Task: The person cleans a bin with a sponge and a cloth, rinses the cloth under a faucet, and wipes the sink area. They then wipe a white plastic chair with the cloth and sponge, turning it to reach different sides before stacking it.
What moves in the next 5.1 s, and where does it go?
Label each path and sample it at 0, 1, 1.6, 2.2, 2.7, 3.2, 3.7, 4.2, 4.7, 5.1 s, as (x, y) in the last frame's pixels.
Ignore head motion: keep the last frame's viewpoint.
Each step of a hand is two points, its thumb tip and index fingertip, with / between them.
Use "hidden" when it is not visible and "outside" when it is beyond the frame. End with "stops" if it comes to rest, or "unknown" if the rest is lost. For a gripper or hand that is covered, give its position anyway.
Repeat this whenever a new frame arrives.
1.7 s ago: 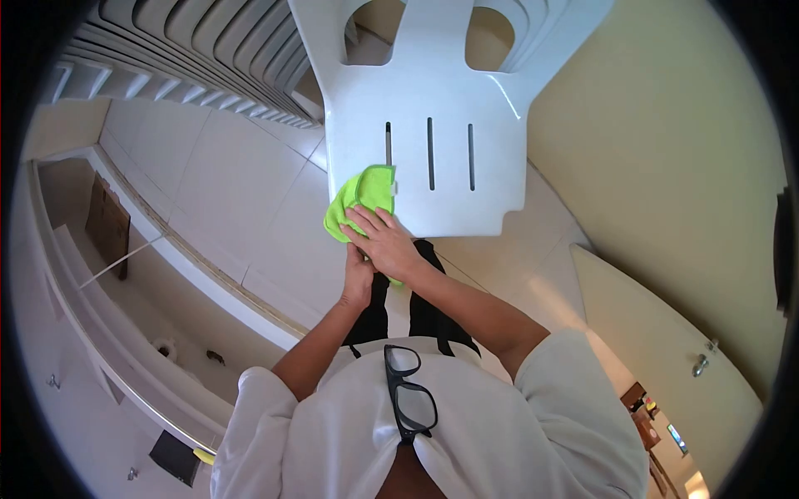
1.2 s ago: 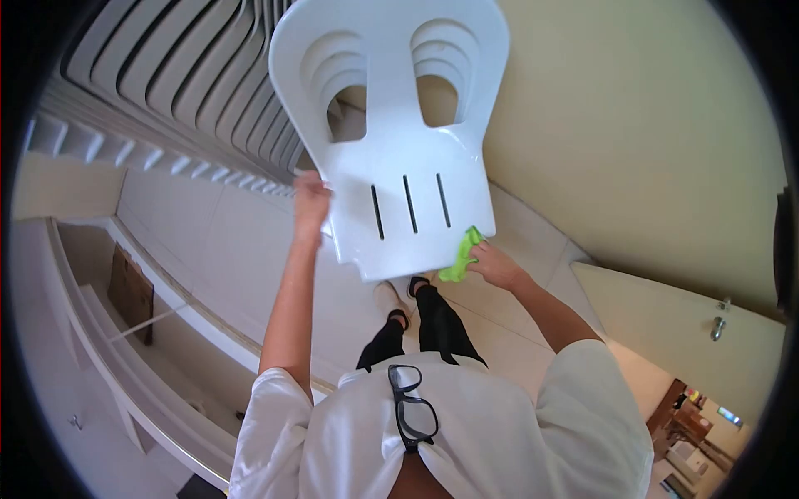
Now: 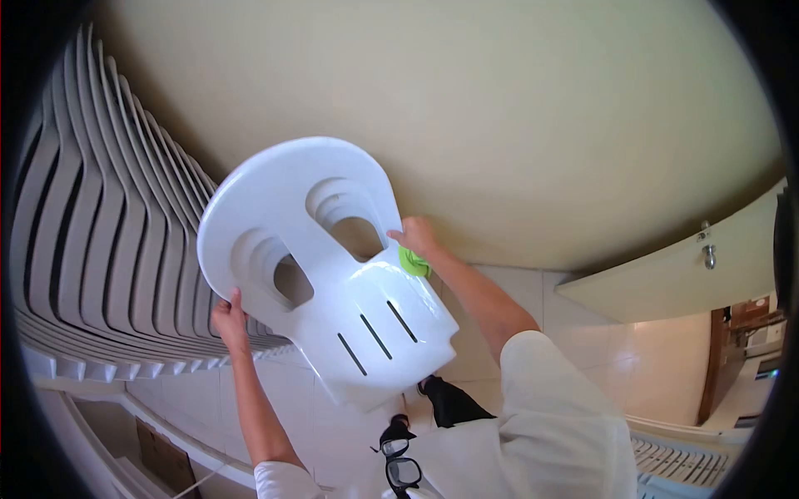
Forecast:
green cloth: (415, 261) (451, 301) (593, 409) (660, 443) (648, 470) (679, 474) hidden hidden hidden hidden
white plastic chair: (350, 297) (328, 312) (450, 417) (695, 402) (697, 404) (729, 402) hidden hidden hidden hidden
left hand: (234, 285)/(241, 296) (134, 283)/(158, 282) unknown
right hand: (387, 231)/(405, 231) (425, 244)/(442, 241) (629, 364)/(623, 359) (688, 419)/(679, 414) (675, 452)/(669, 439) unknown

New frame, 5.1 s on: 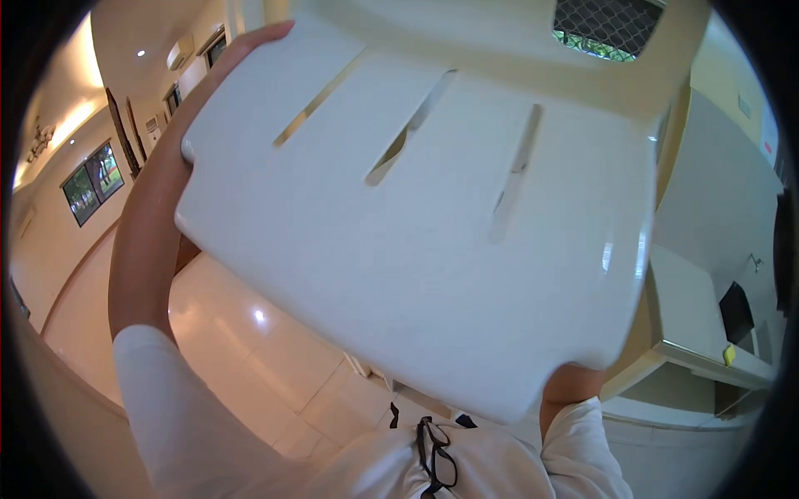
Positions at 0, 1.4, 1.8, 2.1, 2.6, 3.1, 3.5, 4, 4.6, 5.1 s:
green cloth: hidden hidden (678, 221) (712, 221) (560, 441) outside hidden hidden hidden hidden
white plastic chair: (443, 81) (464, 170) stops

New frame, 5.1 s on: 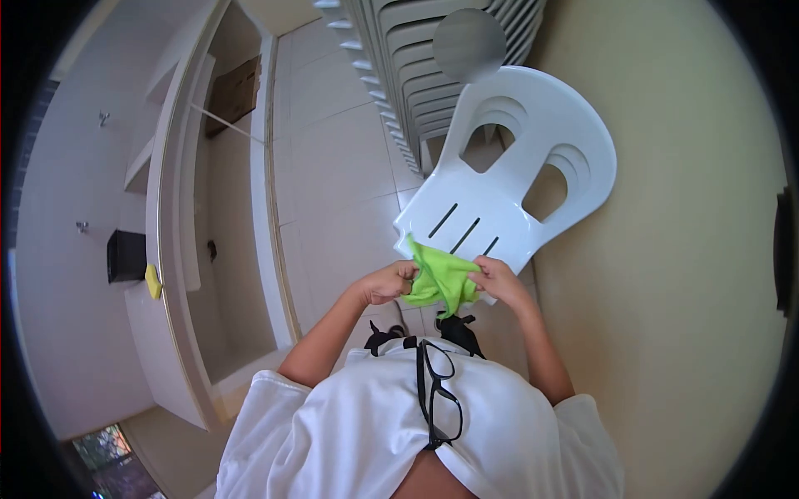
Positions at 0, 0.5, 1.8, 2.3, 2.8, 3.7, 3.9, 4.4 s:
green cloth: (439, 277) (377, 262) (429, 256) (482, 251) (484, 234) stops
yellow sponge: (152, 281) (152, 281) (161, 259) (434, 202) (461, 167) (471, 161) (452, 172) (457, 163)
left hand: (411, 292)/(438, 270) (350, 248)/(362, 247) (163, 256)/(162, 256) (423, 208)/(427, 187) (446, 176)/(450, 161) (457, 178)/(459, 171) (443, 194)/(445, 185) (449, 188)/(449, 180)
right hand: (467, 273)/(469, 273) (418, 241)/(411, 238) (449, 249)/(453, 247) (472, 220)/(475, 209) (450, 179)/(455, 171) (462, 175)/(465, 168) (448, 185)/(448, 177) (455, 179)/(456, 173)

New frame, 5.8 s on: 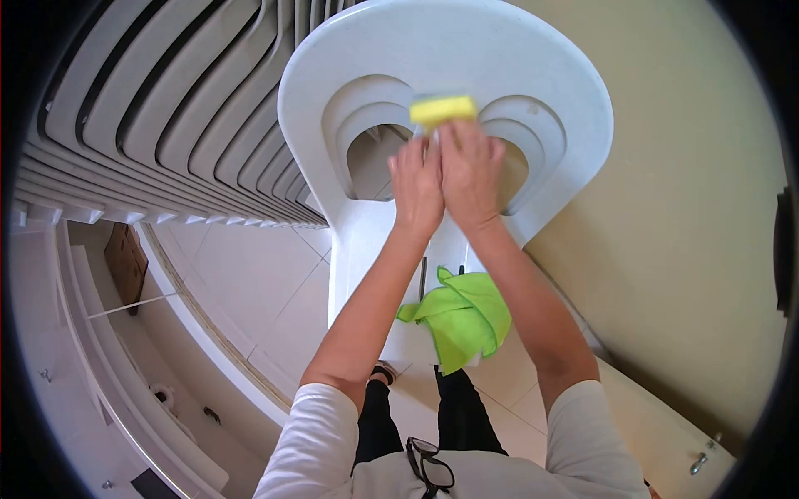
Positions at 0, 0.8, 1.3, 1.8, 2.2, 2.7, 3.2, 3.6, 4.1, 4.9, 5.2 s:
yellow sponge: (443, 111) (270, 76) (591, 131) (485, 227) (378, 223) (347, 255) (352, 232) (448, 200) (427, 212) (392, 231) (387, 239)
left hand: (441, 158)/(438, 135) (343, 119)/(319, 99) (554, 169)/(562, 145) (464, 259)/(465, 252) (356, 278)/(349, 259) (343, 293)/(336, 273) (357, 270)/(350, 254) (433, 235)/(434, 225) (436, 130)/(441, 113) (412, 254)/(408, 232) (405, 244)/(403, 237)
right hand: (443, 146)/(445, 125) (292, 120)/(280, 92) (569, 151)/(581, 133) (474, 241)/(479, 229) (388, 235)/(382, 224) (351, 266)/(343, 253) (355, 252)/(352, 238) (441, 215)/(446, 204) (439, 106)/(451, 74) (457, 324)/(461, 301) (451, 320)/(460, 297)

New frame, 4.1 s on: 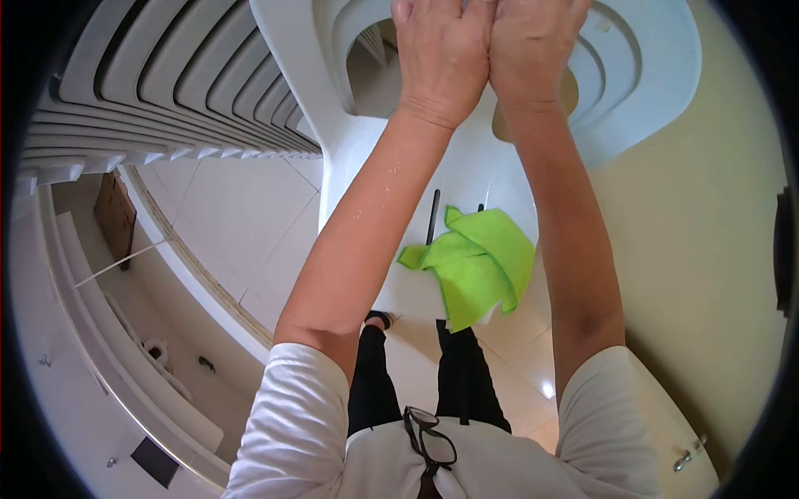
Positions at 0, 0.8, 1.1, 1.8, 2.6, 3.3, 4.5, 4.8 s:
green cloth: (478, 263) (475, 266) (467, 263) (437, 273) (329, 226) (451, 108) (315, 101) outside
yellow sponge: (448, 139) (404, 159) (400, 167) (185, 488) hidden hidden hidden hidden
left hand: (483, 25)/(492, 2) (426, 190)/(423, 163) (417, 177)/(415, 168) (187, 489)/(183, 485) (272, 345)/(272, 328) (460, 138)/(445, 111) (359, 145)/(294, 139) outside
right hand: outside (473, 278)/(481, 252) (465, 272)/(479, 246) (442, 282)/(437, 258) (324, 221)/(329, 187) (457, 128)/(433, 104) (308, 149)/(286, 136) outside

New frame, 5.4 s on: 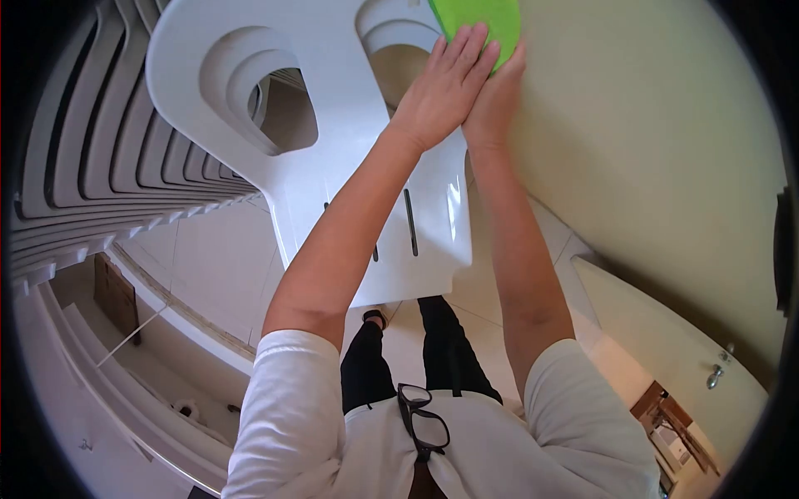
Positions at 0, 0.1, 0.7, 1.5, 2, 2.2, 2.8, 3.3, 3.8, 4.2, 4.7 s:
green cloth: (478, 27) (475, 61) (457, 251) (313, 212) (377, 178) (302, 218) (305, 289) (327, 262) (333, 280) (293, 292) (284, 196)
left hand: (475, 82)/(494, 41) (465, 119)/(482, 88) (453, 291)/(450, 266) (300, 258)/(291, 248) (365, 302)/(358, 275) (313, 309)/(306, 297) (310, 347)/(306, 342) (331, 260)/(339, 257) (334, 279)/(337, 270) (306, 292)/(284, 287) (276, 202)/(270, 201)
right hand: (487, 46)/(506, 31) (474, 91)/(483, 79) (462, 269)/(476, 251) (300, 251)/(291, 224) (373, 187)/(350, 161) (310, 229)/(284, 209) (320, 313)/(313, 300) (326, 265)/(320, 266) (347, 297)/(342, 288) (323, 317)/(302, 305) (283, 246)/(268, 224)

